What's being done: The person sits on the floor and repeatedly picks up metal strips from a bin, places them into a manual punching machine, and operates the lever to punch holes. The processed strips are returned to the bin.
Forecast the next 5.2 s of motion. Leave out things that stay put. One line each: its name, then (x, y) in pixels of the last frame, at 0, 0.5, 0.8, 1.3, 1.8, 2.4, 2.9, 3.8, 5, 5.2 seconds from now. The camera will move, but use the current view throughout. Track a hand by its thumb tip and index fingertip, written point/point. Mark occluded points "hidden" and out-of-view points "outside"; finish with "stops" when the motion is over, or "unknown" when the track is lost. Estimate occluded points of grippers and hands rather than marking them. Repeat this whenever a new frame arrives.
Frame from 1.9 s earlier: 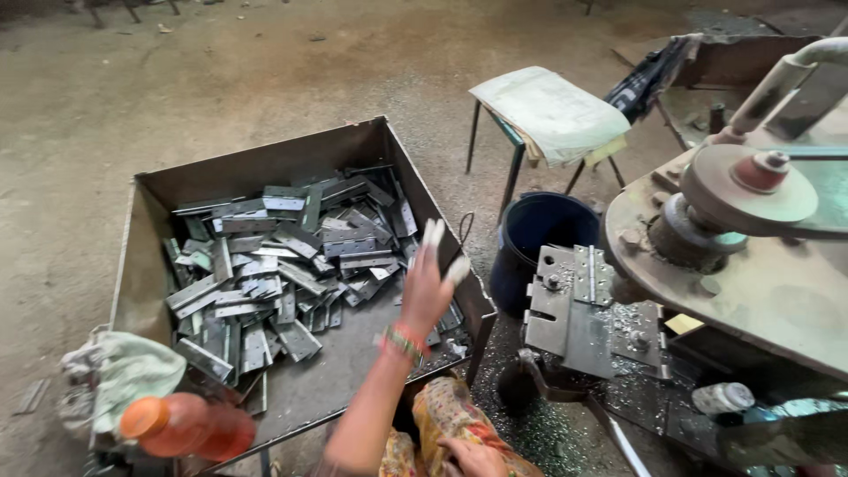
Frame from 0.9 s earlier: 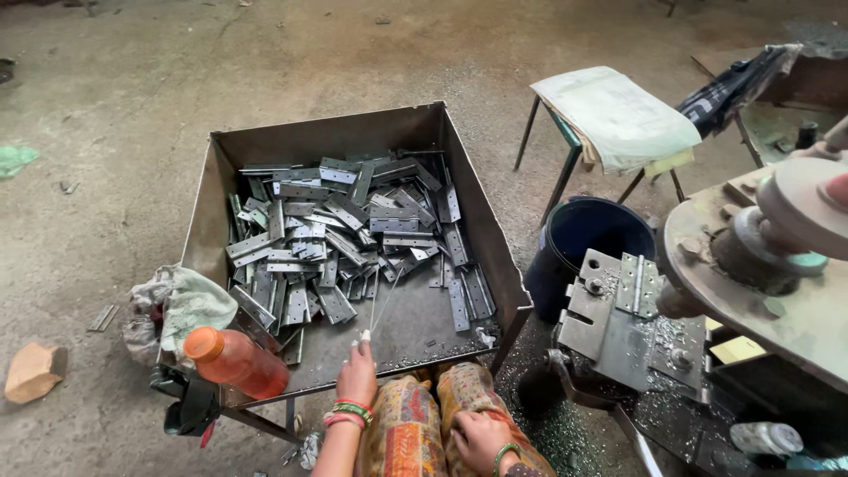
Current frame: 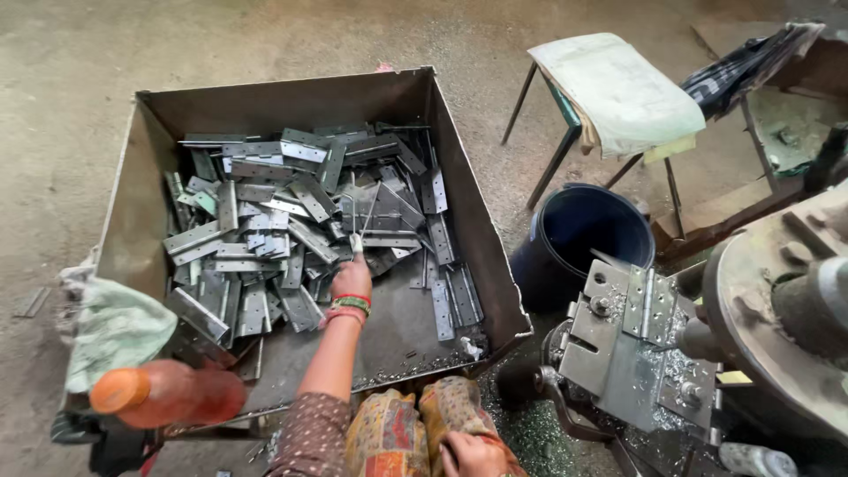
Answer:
thin wire hook with loop handle: (362, 215) (342, 291) (311, 207) (318, 247) (312, 295) (256, 207) (280, 281) (302, 235) (483, 221) (483, 221)
left hand: (355, 261)/(355, 250) (327, 371)/(333, 341) (326, 263)/(322, 248) (320, 293)/(317, 279) (327, 355)/(322, 332) (264, 243)/(262, 246) (298, 341)/(294, 323) (321, 267)/(313, 259) (418, 221)/(407, 207) (421, 338)/(408, 313)
right hand: (444, 447)/(447, 440) (441, 438)/(443, 433) (446, 438)/(449, 426) (444, 442)/(448, 433) (445, 437)/(449, 429) (456, 443)/(457, 438) (447, 428)/(451, 420) (443, 432)/(447, 424) (439, 428)/(443, 427) (436, 430)/(440, 427)

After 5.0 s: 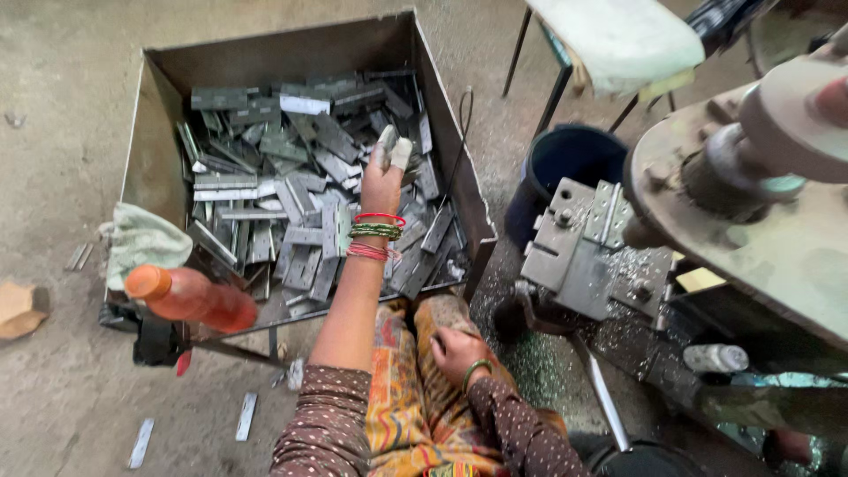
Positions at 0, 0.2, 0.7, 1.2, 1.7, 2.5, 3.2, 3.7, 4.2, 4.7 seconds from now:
steel hinge with holes: hidden (409, 240) (411, 265) (465, 295) (577, 284) (579, 272) (580, 258) (584, 248) (583, 232) (579, 304)
bent metal machine lever: (595, 378) (595, 378) (595, 378) (595, 378) (595, 378) (548, 378) (551, 378) (548, 380) (547, 379) (563, 381)
left hand: (402, 148)/(394, 139) (417, 267)/(405, 245) (410, 276)/(409, 274) (434, 315)/(430, 294) (547, 324)/(537, 300) (556, 308)/(554, 294) (561, 292)/(556, 284) (564, 281)/(561, 274) (568, 260)/(563, 257) (557, 332)/(564, 314)
right hand: (434, 342)/(438, 343) (431, 344)/(435, 342) (429, 346)/(434, 344) (426, 358)/(432, 349) (539, 451)/(535, 436) (533, 395)/(546, 393) (545, 406)/(562, 392) (538, 395)/(554, 387) (531, 393)/(548, 384) (545, 399)/(568, 401)

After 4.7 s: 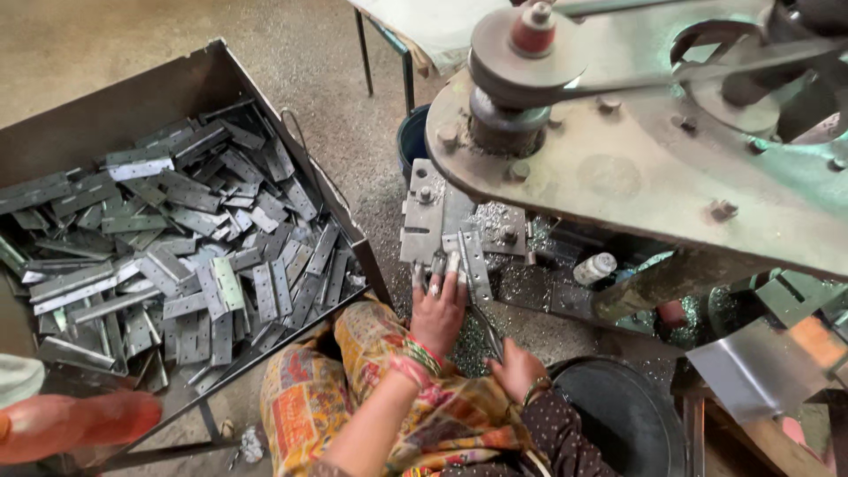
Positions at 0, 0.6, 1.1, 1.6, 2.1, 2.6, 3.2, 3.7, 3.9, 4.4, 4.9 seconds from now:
steel hinge with holes: (466, 265) (443, 238) (465, 239) (459, 231) (460, 216) (460, 213) (462, 200) (461, 192) stops
bent metal machine lever: (492, 337) (490, 331) (492, 335) (488, 337) (487, 337) (483, 338) (485, 341) (484, 341) (489, 339) (510, 335) (513, 336)
left hand: (461, 297)/(461, 278) (452, 247)/(445, 223) (474, 267)/(458, 249) (456, 264)/(451, 254) (460, 254)/(453, 244) (457, 259)/(452, 249) (460, 244)/(457, 240) (456, 224)/(453, 221) (458, 252)/(456, 239) (330, 265)/(318, 254) (312, 257)/(311, 248)
right hand: (487, 359)/(506, 352) (489, 357)/(505, 351) (490, 359)/(506, 352) (490, 361)/(500, 359) (487, 357)/(499, 351) (477, 358)/(494, 337) (482, 360)/(494, 347) (480, 359)/(492, 346) (487, 360)/(499, 343) (511, 364)/(528, 360) (514, 365)/(528, 364)

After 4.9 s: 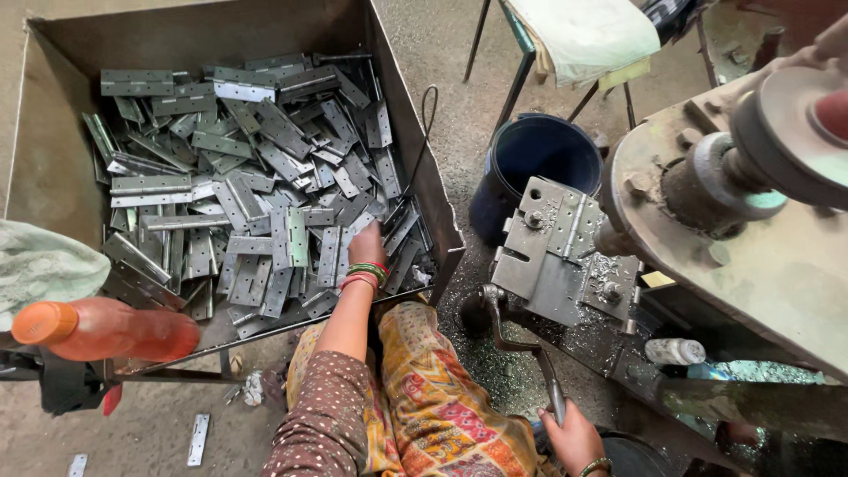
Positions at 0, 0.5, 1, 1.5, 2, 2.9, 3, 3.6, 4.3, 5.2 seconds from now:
steel hinge with holes: (368, 223) (422, 281) (532, 278) (532, 261) (537, 262) (542, 242) (541, 234) (546, 217) (533, 281) (526, 273)
bent metal machine lever: (553, 384) (534, 375) (529, 371) (517, 375) (515, 374) (525, 371) stops
left hand: (373, 233)/(375, 224) (395, 311)/(387, 296) (533, 327)/(511, 293) (527, 304)/(525, 288) (527, 309)/(524, 295) (533, 283)/(530, 273) (538, 278)/(535, 269) (541, 257)/(538, 249) (525, 327)/(526, 307) (537, 304)/(525, 272)
right hand: (541, 411)/(554, 414) (524, 400)/(538, 406) (518, 393)/(535, 397) (507, 395)/(518, 387) (506, 388)/(520, 384) (517, 393)/(533, 390) (518, 394)/(534, 394) (518, 394)/(530, 390) (525, 383)/(538, 392) (518, 387)/(537, 391)

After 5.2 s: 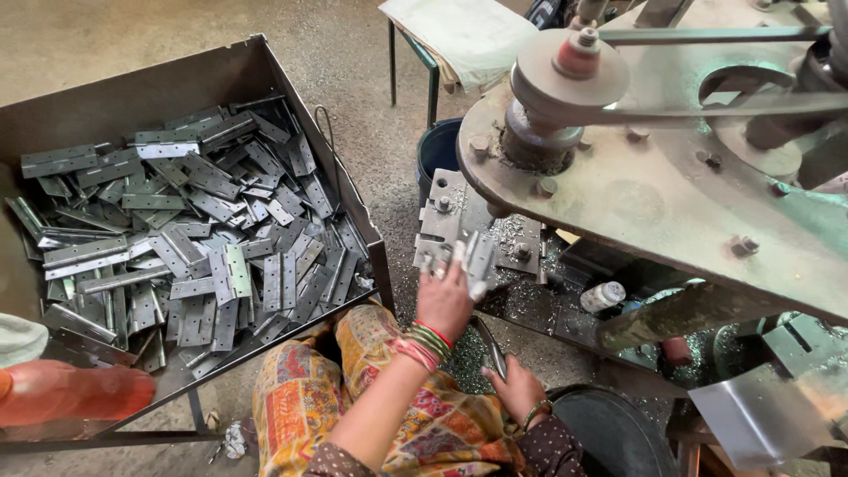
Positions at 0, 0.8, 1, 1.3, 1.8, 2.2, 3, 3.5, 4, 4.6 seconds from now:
steel hinge with holes: (469, 261) (474, 241) (477, 229) (477, 229) (481, 219) (476, 208) (478, 205) (486, 203) stops
steel hinge with holes: hidden hidden hidden hidden hidden hidden hidden (289, 272) (296, 271) (369, 262)
bent metal machine lever: (493, 350) (494, 351) (484, 355) (489, 354) (488, 355) (486, 357) (489, 355) (514, 348) (519, 347) (504, 351)
left hand: (474, 283)/(457, 256) (468, 272)/(464, 261) (472, 261)/(466, 249) (470, 263)/(466, 254) (471, 260)/(470, 250) (471, 239)/(469, 232) (473, 249)/(471, 243) (315, 289)/(280, 275) (313, 284)/(282, 268) (364, 272)/(349, 254)
right hand: (485, 369)/(505, 370) (488, 378)/(503, 377) (479, 377)/(493, 368) (488, 376)/(499, 370) (484, 379)/(497, 368) (482, 379)/(494, 371) (480, 374)/(495, 357) (509, 378)/(527, 384) (514, 376)/(529, 380) (497, 375)/(515, 378)

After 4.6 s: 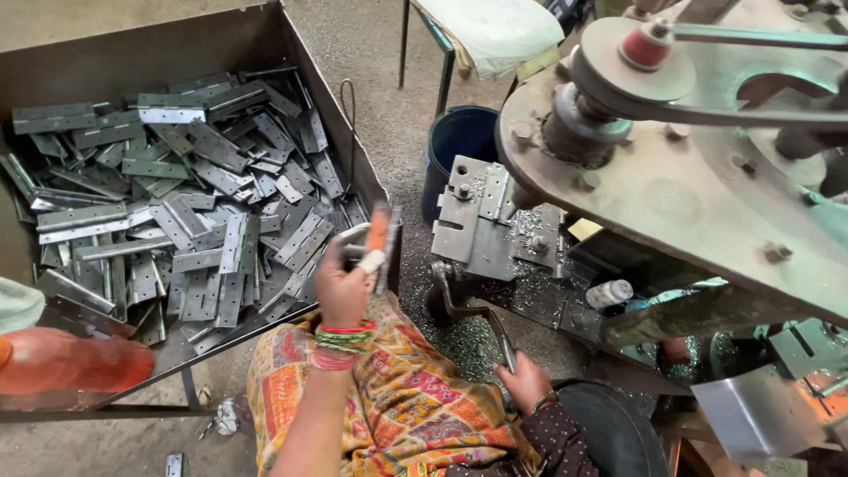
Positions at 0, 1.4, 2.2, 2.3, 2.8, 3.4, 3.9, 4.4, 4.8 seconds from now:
steel hinge with holes: (382, 246) (491, 239) (489, 229) (491, 217) (491, 209) (491, 202) (489, 205) (492, 266) (470, 241)
left hand: (376, 257)/(362, 238) (490, 264)/(481, 251) (481, 259)/(477, 251) (485, 250)/(479, 243) (484, 245)/(480, 238) (480, 231)/(477, 226) (479, 235)/(477, 229) (482, 281)/(482, 275) (476, 251)/(476, 230)
right hand: (496, 365)/(512, 369) (486, 366)/(500, 355) (489, 363)/(506, 364) stops

